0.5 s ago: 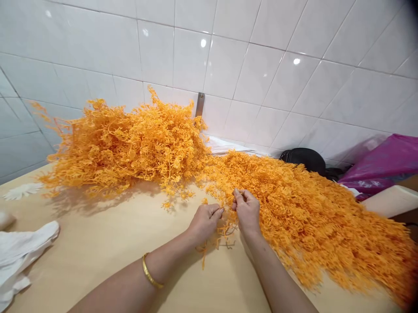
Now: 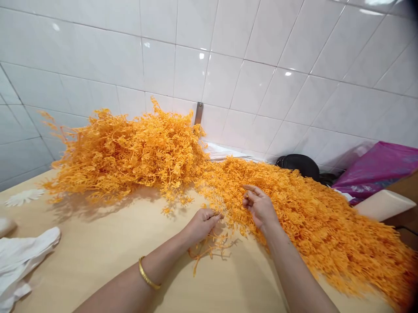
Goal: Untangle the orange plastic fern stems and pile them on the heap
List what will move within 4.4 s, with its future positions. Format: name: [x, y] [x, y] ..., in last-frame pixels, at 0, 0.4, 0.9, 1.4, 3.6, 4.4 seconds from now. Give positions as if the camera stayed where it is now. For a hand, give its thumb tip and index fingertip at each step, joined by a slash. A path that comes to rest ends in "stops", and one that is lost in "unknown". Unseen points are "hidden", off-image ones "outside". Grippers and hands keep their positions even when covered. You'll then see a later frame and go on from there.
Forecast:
nearly bare orange plastic stem: [212, 245] [211, 245] [211, 249] [213, 250] [216, 268] [219, 273]
left hand: [224, 217]/[219, 228] [223, 220]/[225, 228] [223, 220]/[226, 227] [221, 217]/[223, 212] [220, 213]/[218, 219] [222, 216]/[216, 226]
right hand: [246, 189]/[246, 187] [225, 190]/[228, 198] [240, 193]/[242, 198] [220, 203]/[222, 208] [250, 196]/[251, 194] [245, 197]/[246, 202]

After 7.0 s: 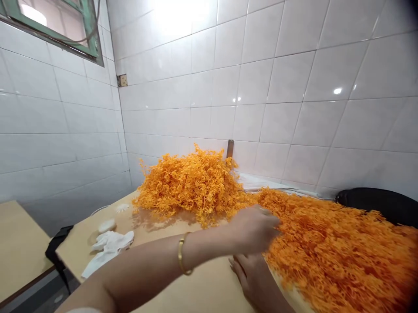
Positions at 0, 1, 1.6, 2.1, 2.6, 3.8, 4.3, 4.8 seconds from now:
right hand: [236, 257]/[233, 259] [207, 203]/[209, 204] [202, 211]/[209, 222] [255, 245]/[267, 262] [263, 264]/[264, 274] [203, 187]/[200, 187] [205, 197]/[199, 194] [207, 225]/[205, 232]

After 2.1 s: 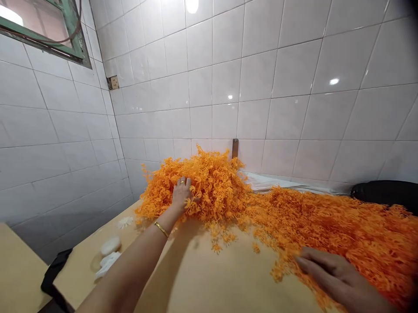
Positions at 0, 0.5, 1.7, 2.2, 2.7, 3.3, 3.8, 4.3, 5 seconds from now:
left hand: [198, 196]/[193, 182] [202, 209]/[200, 203] [197, 186]/[195, 178] [204, 200]/[205, 205] [198, 187]/[197, 182] [198, 201]/[196, 187] [205, 250]/[210, 244] [193, 220]/[190, 207] [194, 211]/[191, 191]
right hand: [289, 262]/[305, 281] [301, 284]/[304, 296] [217, 195]/[213, 195] [218, 204]/[211, 202] [226, 238]/[225, 246] [251, 236]/[232, 217] [203, 219]/[203, 210] [205, 209]/[206, 218] [203, 203]/[210, 214]

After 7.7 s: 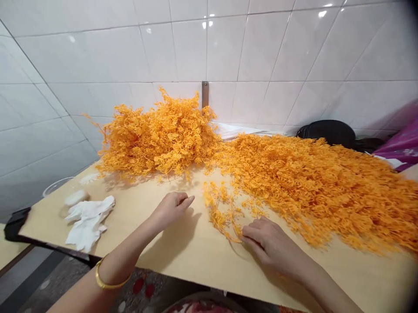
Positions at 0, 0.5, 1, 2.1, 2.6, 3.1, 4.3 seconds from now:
leafy orange plastic fern stem: [225, 211] [217, 226] [227, 200] [233, 204] [219, 201] [218, 210] [216, 216]
left hand: [195, 199]/[186, 211] [207, 197]/[201, 201] [213, 170]/[210, 168] [204, 167]/[202, 170] [206, 167]/[204, 169] [223, 178]/[219, 180] [228, 190]/[224, 190]
right hand: [244, 237]/[253, 250] [241, 210]/[229, 213] [254, 178]/[250, 176] [232, 180]/[233, 182] [245, 168]/[251, 159] [228, 173]/[227, 175] [227, 175]/[229, 180]

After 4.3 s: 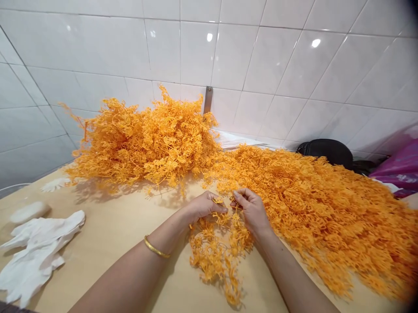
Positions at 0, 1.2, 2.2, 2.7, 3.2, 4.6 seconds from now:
leafy orange plastic fern stem: [217, 246] [214, 245] [218, 241] [220, 239] [225, 233] [221, 247]
left hand: [233, 213]/[227, 212] [230, 203]/[223, 210] [219, 195]/[218, 196] [212, 193]/[213, 189] [210, 181]/[208, 185] [226, 194]/[218, 203]
right hand: [232, 192]/[233, 198] [229, 194]/[228, 192] [258, 183]/[259, 189] [242, 192]/[239, 191] [246, 191]/[249, 200] [274, 182]/[269, 192]

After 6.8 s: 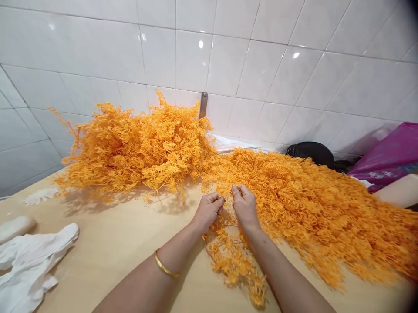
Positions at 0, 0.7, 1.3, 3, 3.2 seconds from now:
leafy orange plastic fern stem: [232, 252] [229, 252] [227, 249] [225, 257] [227, 253]
left hand: [227, 198]/[220, 207] [223, 194]/[219, 198] [222, 192]/[218, 196] [225, 196]/[219, 200] [217, 191]/[213, 195]

